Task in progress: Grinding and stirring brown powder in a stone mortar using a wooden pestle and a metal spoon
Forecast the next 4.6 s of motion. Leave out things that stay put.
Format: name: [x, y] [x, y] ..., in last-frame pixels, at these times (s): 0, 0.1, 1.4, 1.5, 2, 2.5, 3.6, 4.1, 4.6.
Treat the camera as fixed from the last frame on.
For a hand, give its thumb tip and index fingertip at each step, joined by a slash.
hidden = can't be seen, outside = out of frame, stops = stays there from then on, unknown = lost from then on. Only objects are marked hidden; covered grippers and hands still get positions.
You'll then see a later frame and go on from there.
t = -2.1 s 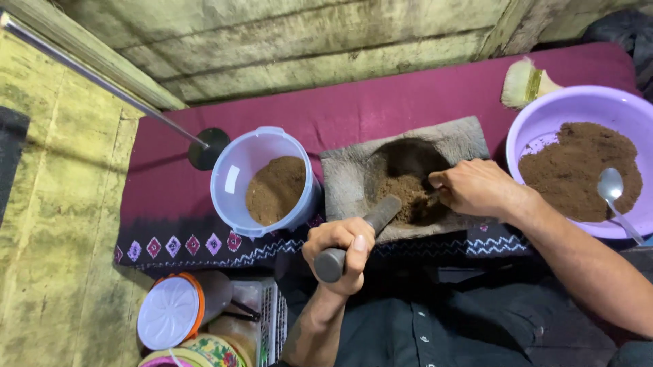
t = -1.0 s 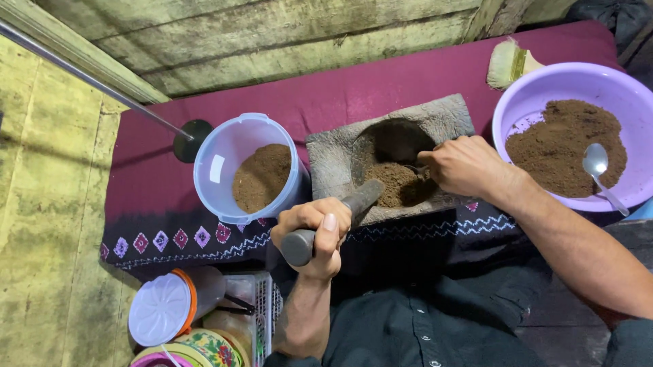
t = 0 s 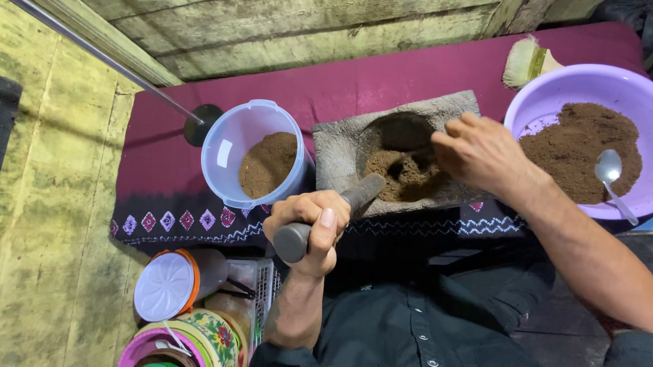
dark wooden pestle: [339, 209] [340, 207] [367, 192] [364, 200] [355, 189] [337, 209] [336, 206] [339, 203] [364, 185]
metal spoon: [426, 153] [415, 131] [410, 137] [410, 140] [410, 139] [415, 158] [414, 174] [413, 156] [414, 129]
left hand: [336, 209]/[326, 240] [337, 208]/[327, 237] [375, 187]/[364, 215] [372, 195]/[361, 225] [351, 177]/[343, 205] [330, 216]/[324, 241] [325, 214]/[321, 238] [325, 215]/[324, 237] [369, 190]/[360, 207]
right hand: [445, 155]/[438, 141] [438, 143]/[441, 127] [431, 142]/[440, 135] [430, 142]/[439, 135] [433, 138]/[443, 134] [456, 142]/[427, 148] [417, 176]/[433, 175] [442, 149]/[426, 142] [435, 136]/[448, 130]

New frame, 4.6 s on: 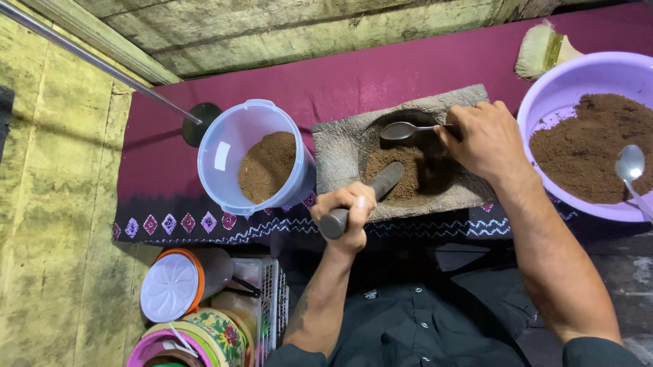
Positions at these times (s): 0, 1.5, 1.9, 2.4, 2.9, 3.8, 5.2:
dark wooden pestle: [365, 196] [368, 216] [360, 212] [319, 224] [315, 223] [319, 225] [327, 231]
metal spoon: [418, 128] [418, 131] [424, 131] [421, 143] [421, 157] [429, 173] [428, 124]
left hand: [370, 201]/[361, 219] [377, 217]/[364, 240] [359, 209]/[350, 235] [291, 242]/[297, 262] [289, 242]/[291, 258] [299, 243]/[303, 264] [315, 254]/[310, 273]
right hand: [441, 135]/[455, 129] [438, 132]/[460, 132] [448, 134]/[457, 129] [473, 135]/[442, 134] [452, 169]/[434, 147] [432, 166]/[451, 170] [448, 124]/[465, 131]

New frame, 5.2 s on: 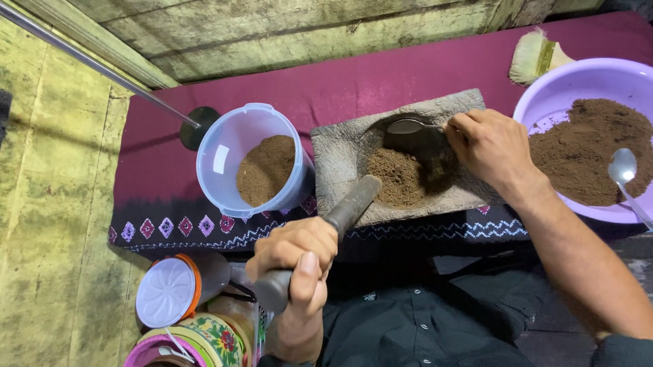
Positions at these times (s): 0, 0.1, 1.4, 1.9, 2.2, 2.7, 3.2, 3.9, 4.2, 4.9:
dark wooden pestle: [328, 229] [329, 227] [375, 211] [389, 212] [375, 222] [342, 223] [337, 221] [339, 220] [343, 217] [324, 229]
metal spoon: [424, 126] [425, 126] [423, 137] [420, 138] [422, 135] [416, 157] [427, 171] [414, 180] [403, 151] [426, 164]
left hand: [316, 251]/[311, 271] [316, 255]/[314, 272] [380, 211]/[371, 236] [401, 212]/[391, 237] [378, 237]/[371, 255] [337, 246]/[337, 265] [330, 243]/[331, 264] [327, 239]/[324, 256] [331, 244]/[328, 259] [318, 254]/[316, 268]
right hand: [445, 127]/[461, 133] [447, 127]/[461, 134] [444, 139]/[456, 135] [446, 142]/[457, 137] [451, 142]/[456, 139] [441, 155]/[434, 147] [436, 174]/[446, 165] [434, 178]/[430, 171] [446, 143]/[429, 140] [436, 157]/[448, 161]

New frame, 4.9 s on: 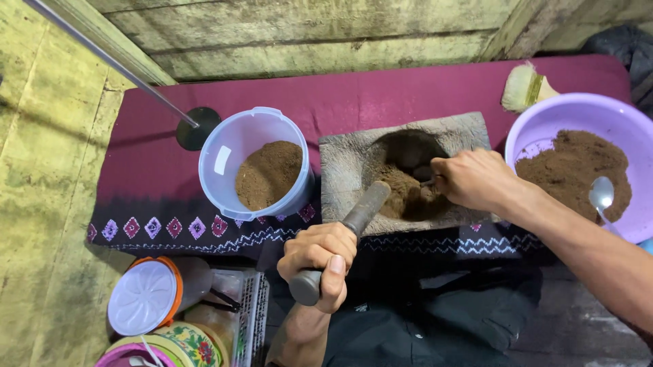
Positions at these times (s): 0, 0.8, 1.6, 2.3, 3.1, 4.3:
dark wooden pestle: [348, 232] [348, 225] [369, 202] [409, 212] [395, 205] [381, 227]
metal spoon: [430, 180] [418, 182] [421, 157] [421, 158] [432, 157] [426, 166]
left hand: [343, 256]/[337, 272] [336, 246]/[330, 263] [375, 205]/[362, 224] [425, 216]/[411, 237] [411, 196]/[392, 223] [383, 238]/[365, 269]
right hand: [439, 174]/[451, 179] [439, 185]/[438, 180] [439, 160]/[459, 158] [441, 167]/[454, 159] [452, 165]/[459, 161] [443, 171]/[460, 173]

